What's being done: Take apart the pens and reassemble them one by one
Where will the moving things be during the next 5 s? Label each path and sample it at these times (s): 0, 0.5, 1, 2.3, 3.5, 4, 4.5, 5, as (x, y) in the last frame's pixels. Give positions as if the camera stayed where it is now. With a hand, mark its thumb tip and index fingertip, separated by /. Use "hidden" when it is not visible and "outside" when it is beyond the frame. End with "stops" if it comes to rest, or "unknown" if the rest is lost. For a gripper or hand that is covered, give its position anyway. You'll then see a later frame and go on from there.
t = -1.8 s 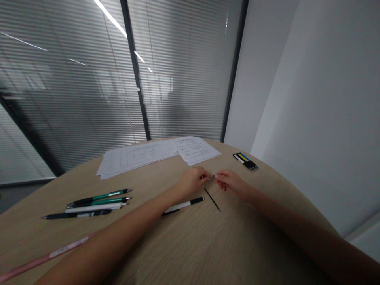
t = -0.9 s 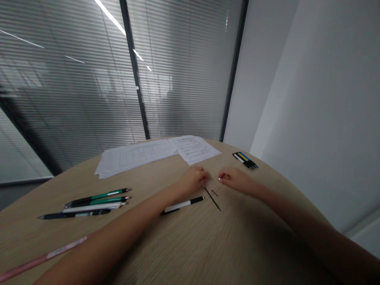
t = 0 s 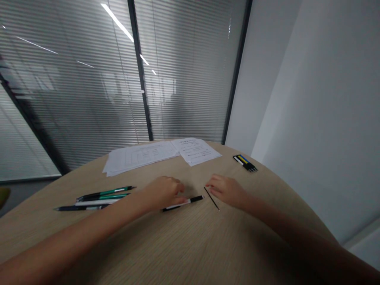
white pen barrel: (180, 204) (182, 205) (188, 198) (183, 200) (168, 172) (169, 172) (178, 181) (171, 191)
black rubber pen grip: (196, 199) (197, 200) (205, 192) (196, 196) stops
left hand: (186, 200)/(182, 198) (176, 209)/(180, 208) (175, 202)/(181, 201) (169, 196)/(180, 203) (153, 174)/(156, 174) (151, 173)/(156, 173) (160, 191)/(163, 189) (177, 204)/(172, 203)
right hand: (211, 190)/(207, 188) (201, 203)/(198, 200) (206, 192)/(203, 192) (200, 198)/(193, 209) (200, 193)/(198, 195) (195, 199)/(184, 197) (204, 198)/(197, 188) (199, 205)/(189, 203)

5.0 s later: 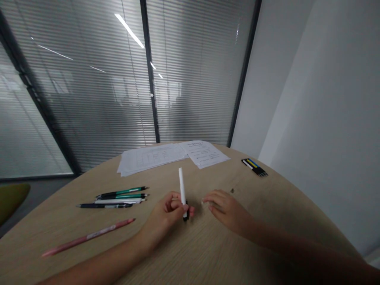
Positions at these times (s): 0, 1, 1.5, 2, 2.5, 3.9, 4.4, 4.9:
white pen barrel: (183, 192) (193, 200) (196, 203) (195, 201) (195, 202) (200, 237) (197, 219) (198, 221)
black rubber pen grip: (211, 198) (211, 198) (211, 198) (211, 198) (211, 198) (210, 198) (214, 207) (209, 215)
small white plastic pen insert: (203, 203) (212, 186) (214, 191) (213, 189) hidden hidden hidden hidden
left hand: (191, 205)/(185, 204) (185, 211)/(188, 209) (185, 213)/(187, 211) (185, 212)/(187, 210) (185, 214)/(187, 211) (187, 228)/(192, 228) (185, 224)/(190, 221) (186, 225)/(190, 222)
right hand: (210, 207)/(201, 205) (216, 187)/(210, 178) (215, 191)/(211, 186) (217, 189)/(211, 184) (217, 192)/(205, 192) (212, 199)/(206, 199) (225, 208)/(220, 207) (221, 218)/(214, 218)

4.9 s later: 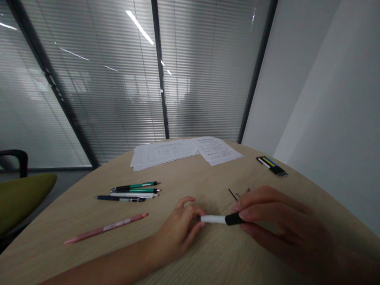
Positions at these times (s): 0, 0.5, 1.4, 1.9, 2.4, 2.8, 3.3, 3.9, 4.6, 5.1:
white pen barrel: (213, 219) (212, 215) (198, 198) (196, 195) (196, 196) (195, 197) (199, 202) (189, 188) (201, 212) (204, 218)
black rubber pen grip: (235, 219) (230, 207) (203, 185) (205, 187) (207, 193) (206, 192) (212, 199) (190, 174) (211, 207) (216, 218)
thin ink refill: (234, 196) (235, 198) (236, 199) (229, 211) (242, 175) (243, 178) (230, 195) (192, 161) hidden hidden
small metal spring: (238, 195) (238, 195) (238, 195) (238, 195) (238, 195) (238, 195) (238, 195) (238, 195) (239, 201) (240, 208)
left hand: (200, 223)/(205, 220) (202, 225)/(211, 224) (198, 208)/(201, 209) (192, 202)/(196, 200) (190, 202)/(195, 200) (190, 202)/(195, 200) (192, 206)/(199, 204) (192, 200)/(194, 199) (199, 218)/(204, 219) (201, 223)/(208, 222)
right hand: (246, 222)/(241, 223) (235, 209)/(232, 214) (246, 206)/(247, 208) (247, 213)/(243, 215) (259, 175)/(257, 176) (262, 175)/(260, 178) (239, 197)/(236, 201) (246, 189)/(238, 188) (241, 197)/(230, 197) (258, 206)/(249, 216)

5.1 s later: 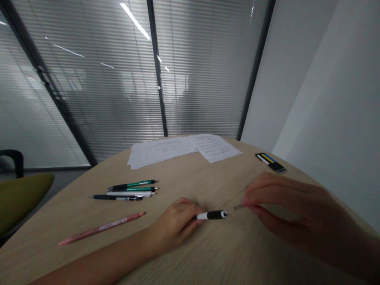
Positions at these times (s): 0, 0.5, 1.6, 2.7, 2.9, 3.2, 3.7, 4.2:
white pen barrel: (202, 216) (203, 218) (203, 214) (202, 205) (202, 207) stops
black rubber pen grip: (214, 215) (216, 217) (216, 211) (213, 199) (214, 201) (216, 203) (217, 203) (220, 200)
small metal spring: (238, 207) (233, 216) (229, 210) (224, 193) hidden hidden hidden hidden
silver pen tip cone: (248, 187) (248, 187) hidden (232, 187) (229, 194) (230, 198) (228, 200) (231, 193)
left hand: (200, 221)/(207, 220) (201, 222)/(207, 221) (200, 218)/(206, 217) (198, 212)/(203, 210) (198, 213)/(204, 211) (199, 214)/(205, 212) (198, 215)/(205, 213) (197, 215)/(206, 208)
right hand: (256, 204)/(247, 214) (254, 217)/(243, 228) (246, 191)/(233, 189) (237, 188)/(231, 188) (237, 194)/(231, 197) (238, 195)/(232, 200) (236, 198)/(231, 206) (236, 193)/(232, 197)

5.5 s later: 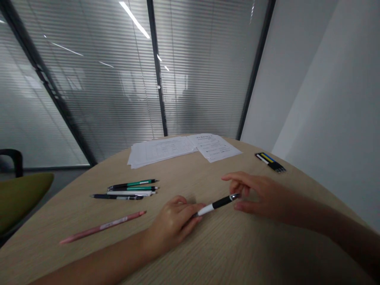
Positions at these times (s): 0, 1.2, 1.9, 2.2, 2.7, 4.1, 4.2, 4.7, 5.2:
white pen barrel: (206, 210) (207, 211) (207, 210) (207, 210) (208, 212) (244, 170) (246, 169) (260, 172) (261, 174)
black rubber pen grip: (221, 203) (223, 205) (223, 204) (223, 204) (225, 207) (244, 193) (248, 192) (255, 198) (254, 198)
silver pen tip cone: (235, 196) (235, 202) (236, 199) (235, 200) (236, 205) (245, 210) (250, 208) (253, 212) (251, 212)
left hand: (199, 217)/(207, 209) (199, 218)/(208, 210) (198, 217)/(207, 210) (199, 218)/(208, 210) (199, 217)/(208, 210) (201, 230)/(205, 200) (202, 232)/(205, 201) unknown
right hand: (235, 202)/(222, 182) (234, 199)/(239, 206) (236, 202)/(233, 200) (238, 198)/(239, 205) (235, 200)/(247, 213) (240, 169)/(231, 155) (242, 164)/(233, 156) (259, 143)/(267, 169) (260, 147)/(271, 169)

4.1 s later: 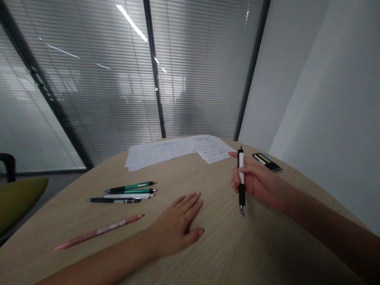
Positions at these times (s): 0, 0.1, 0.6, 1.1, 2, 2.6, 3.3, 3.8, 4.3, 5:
white pen barrel: (241, 171) (243, 170) (257, 172) (258, 175) (258, 173) (258, 172) (243, 178) (238, 171) (245, 168) (250, 171)
black rubber pen grip: (242, 194) (246, 193) (253, 199) (252, 199) (252, 196) (253, 196) (258, 199) hidden hidden (260, 178)
silver pen tip cone: (243, 211) (248, 208) (251, 212) (249, 212) (248, 208) (250, 209) (266, 212) hidden hidden hidden
right hand: (238, 170)/(228, 157) (240, 165)/(231, 157) (256, 144)/(263, 169) (256, 148)/(267, 170) (259, 147)/(268, 167) (258, 147)/(267, 166) (237, 175)/(234, 170) (244, 173)/(237, 167) (250, 171)/(247, 170) (266, 182)/(261, 183)

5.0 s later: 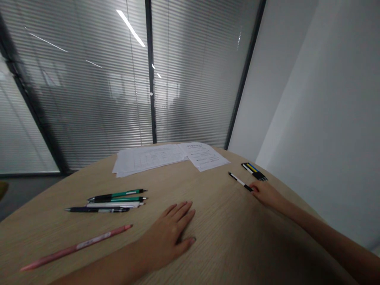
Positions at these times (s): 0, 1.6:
white pen barrel: (239, 180) (247, 170)
black rubber pen grip: (248, 188) (253, 176)
right hand: (254, 191)/(249, 192) (254, 178)/(253, 178)

